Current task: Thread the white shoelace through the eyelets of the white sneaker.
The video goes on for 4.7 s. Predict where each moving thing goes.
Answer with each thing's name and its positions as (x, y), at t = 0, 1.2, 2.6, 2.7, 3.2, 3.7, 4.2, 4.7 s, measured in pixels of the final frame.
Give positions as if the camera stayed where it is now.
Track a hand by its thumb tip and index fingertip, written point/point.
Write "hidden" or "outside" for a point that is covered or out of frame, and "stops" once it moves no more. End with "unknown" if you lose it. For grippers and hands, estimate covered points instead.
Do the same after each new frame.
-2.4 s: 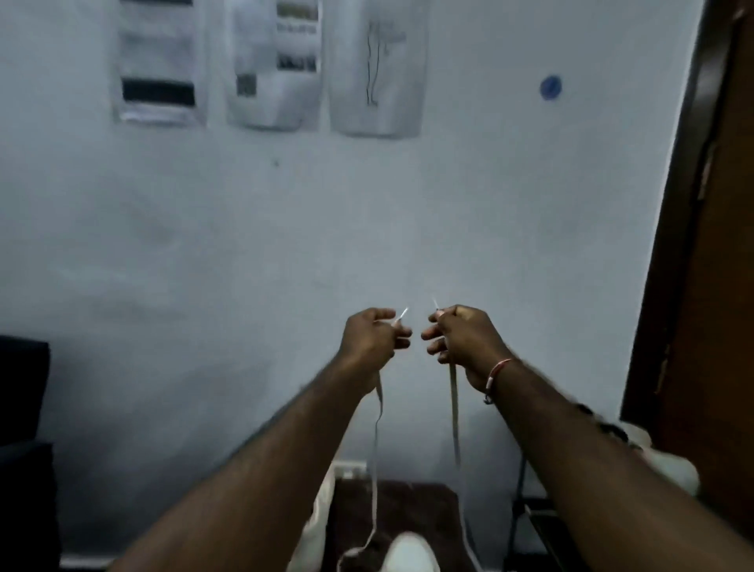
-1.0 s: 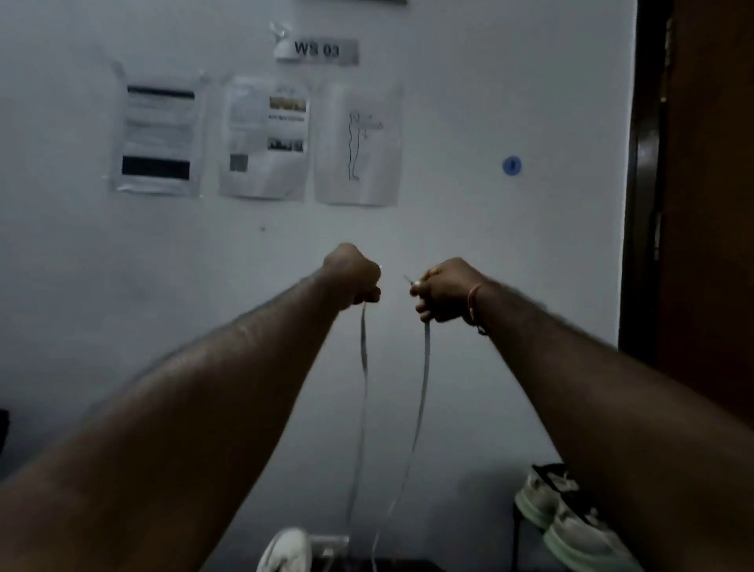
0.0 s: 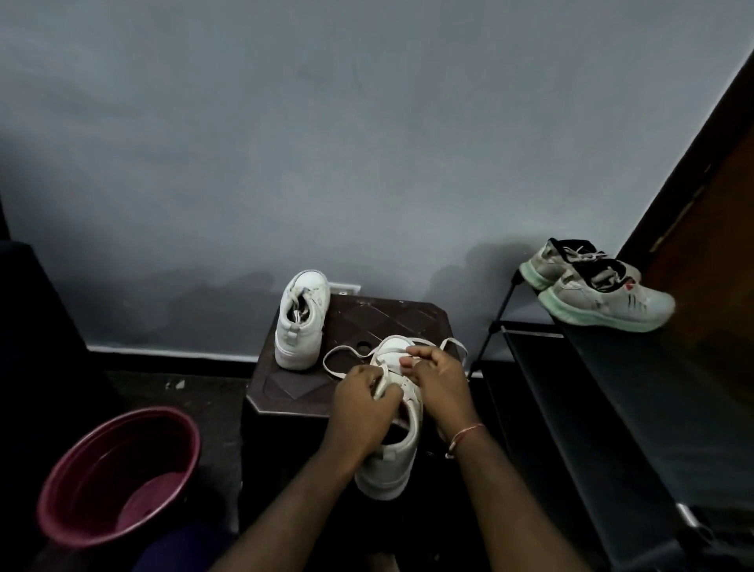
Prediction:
white shoelace: (395, 360) (371, 367) (389, 363) (393, 361) (412, 376) (407, 350) (407, 378) (409, 373)
left hand: (395, 386)/(389, 384) (381, 409)/(381, 380) (383, 374)/(380, 369) (379, 370)/(374, 364) (377, 376)/(376, 366) (380, 382)/(378, 367) stops
right hand: (414, 367)/(405, 356) (380, 375)/(370, 356) (405, 363)/(402, 370) (412, 348)/(411, 352) (432, 380)/(437, 375) (450, 293)/(445, 297) (438, 397)/(454, 410) (442, 363)/(442, 369)

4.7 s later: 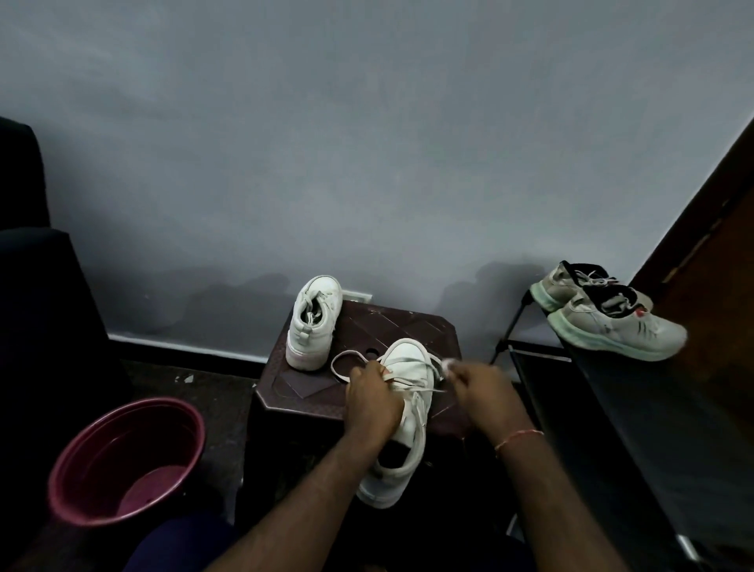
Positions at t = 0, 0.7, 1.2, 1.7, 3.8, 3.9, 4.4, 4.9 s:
white shoelace: (415, 380) (431, 372) (432, 366) (425, 363) (379, 331) (414, 355) (409, 349) (396, 311)
left hand: (384, 392)/(386, 374) (393, 400)/(402, 372) (401, 399)/(409, 370) (421, 372)/(408, 382) (415, 369)/(411, 391) (403, 318)/(398, 325) (416, 329)/(421, 319) (347, 321)/(340, 324)
right hand: (447, 373)/(448, 378) (494, 336)/(487, 365) (469, 327)/(451, 348) (485, 337)/(478, 349) (397, 307)/(395, 315) (403, 314)/(397, 321) (415, 329)/(400, 328) (458, 262)/(443, 281)

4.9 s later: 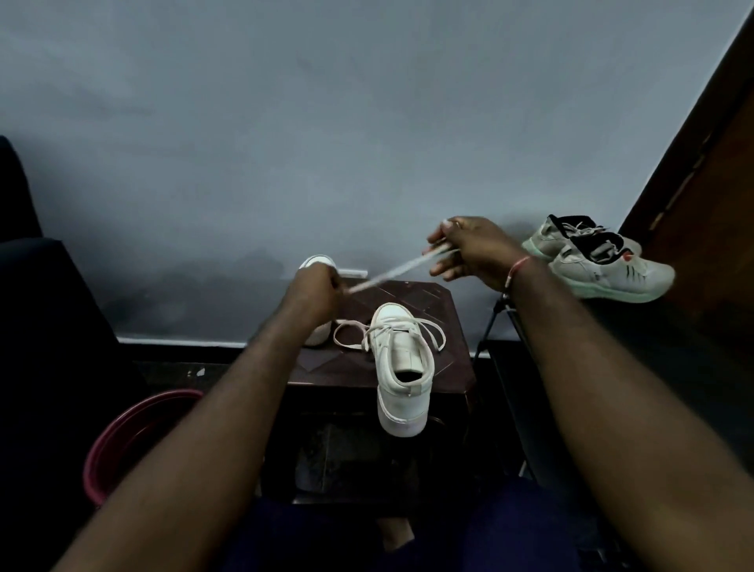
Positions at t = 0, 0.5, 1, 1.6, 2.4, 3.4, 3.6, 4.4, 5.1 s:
white shoelace: (389, 278) (385, 328) (410, 325) (415, 334) (421, 328) stops
left hand: (343, 293)/(337, 297) (405, 280)/(406, 282) (405, 327)/(405, 332) (408, 334)/(410, 335) (413, 330)/(420, 328) (412, 331)/(419, 320) (409, 334)/(417, 321) (409, 334)/(414, 327) (407, 335)/(413, 328)
right hand: (443, 223)/(430, 244) (396, 257)/(375, 262) (415, 338)/(411, 339) (428, 336)/(418, 338) (428, 332)/(418, 330) (446, 308)/(440, 310) (461, 300)/(456, 298) (428, 318)/(424, 324) (442, 314)/(433, 320)

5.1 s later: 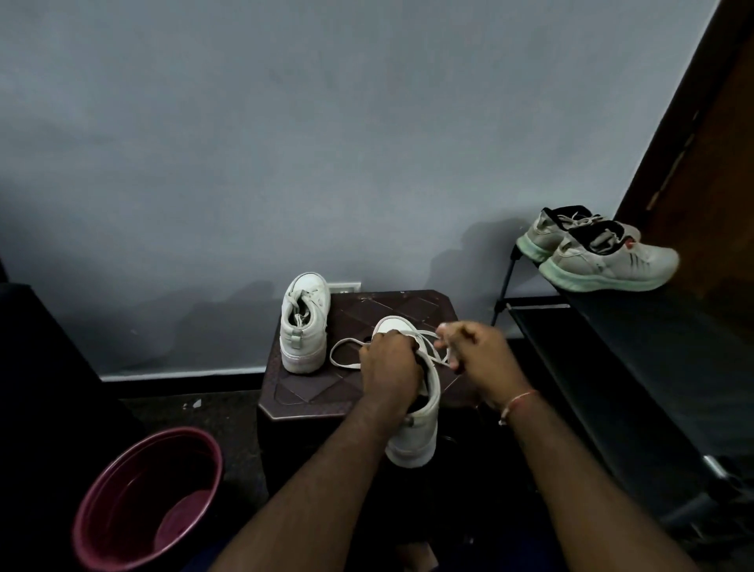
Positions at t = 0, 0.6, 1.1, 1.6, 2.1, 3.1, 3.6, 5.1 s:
white shoelace: (429, 346) (433, 346) (432, 345) (420, 348) (437, 371) (417, 353) (416, 353) (406, 288)
left hand: (409, 354)/(414, 345) (412, 358)/(418, 345) (410, 356)/(415, 344) (411, 363)/(417, 339) (411, 363)/(427, 350) (406, 382)/(400, 358) (406, 388)/(400, 366) (374, 297)/(366, 311)
right hand: (445, 328)/(436, 336) (449, 320)/(441, 334) (451, 312)/(447, 330) (433, 350)/(437, 369) (458, 356)/(453, 379) (454, 334)/(441, 361) (453, 354)/(450, 375) (438, 252)/(424, 239)

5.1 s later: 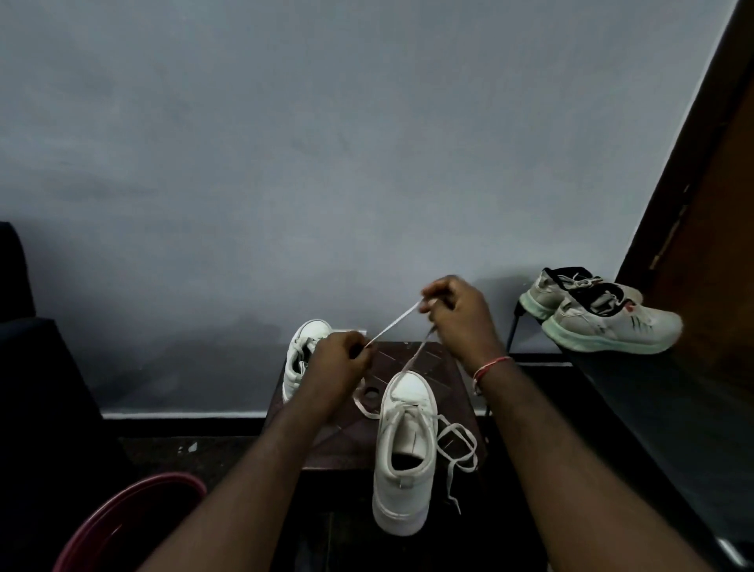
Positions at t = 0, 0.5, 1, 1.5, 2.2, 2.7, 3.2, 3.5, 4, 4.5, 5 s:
white shoelace: (406, 342) (365, 365) (364, 359) (374, 329) (420, 382) (428, 387) (428, 389) (427, 389) (426, 388) (413, 388) (417, 393)
left hand: (376, 349)/(368, 362) (365, 301)/(363, 302) (352, 300)/(361, 294) (336, 314)/(321, 299) (408, 435)/(407, 429) (419, 481)/(413, 454) (417, 474)/(412, 451) (421, 477)/(415, 449) (422, 468)/(415, 448) stops
right hand: (439, 308)/(424, 296) (360, 395)/(361, 377) (353, 360)/(349, 380) (421, 332)/(413, 347) (440, 379)/(433, 383) (441, 402)/(439, 399) (439, 411)/(431, 405) (437, 412)/(435, 407) (437, 413)/(446, 408) (425, 415)/(425, 400) (425, 413)/(430, 406)

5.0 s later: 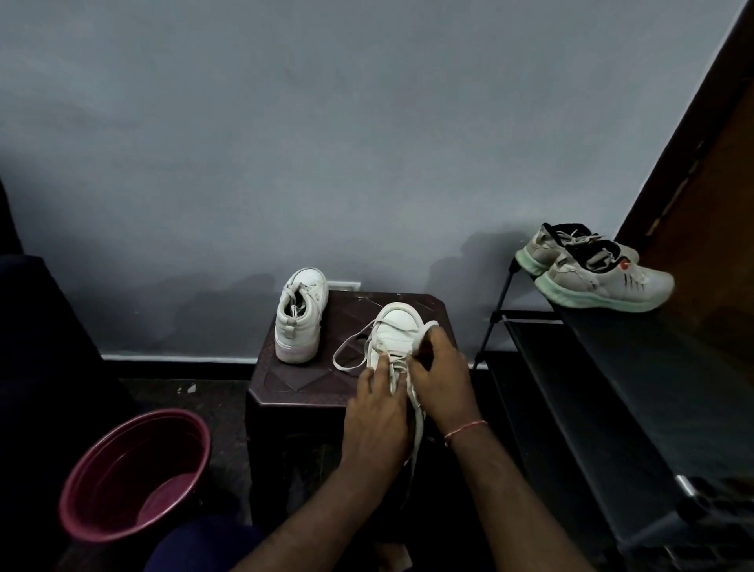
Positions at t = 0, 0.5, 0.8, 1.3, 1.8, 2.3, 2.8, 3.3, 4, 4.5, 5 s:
white sneaker: (397, 382) (397, 380) (396, 382) (393, 394) stops
white shoelace: (405, 337) (408, 343) (410, 345) (403, 354) (411, 349) (414, 347) (383, 361) (394, 362) (381, 359) (382, 353) (382, 363)
left hand: (401, 409)/(398, 387) (399, 424)/(398, 390) (397, 417)/(396, 383) (386, 383)/(398, 363) (386, 345)/(383, 343) (396, 354)/(397, 349) (373, 322)/(382, 328) (396, 358)/(395, 375) (357, 373)/(345, 380) (375, 310)/(382, 334) (383, 339)/(388, 363)
right hand: (412, 357)/(418, 349) (414, 364)/(424, 353) (407, 357)/(411, 358) (400, 377)/(401, 374) (420, 355)/(411, 365) (419, 355)/(414, 361) (411, 368)/(414, 363) (408, 366)/(413, 356) (397, 368)/(404, 354) (397, 369)/(401, 360) (385, 366)/(400, 354)

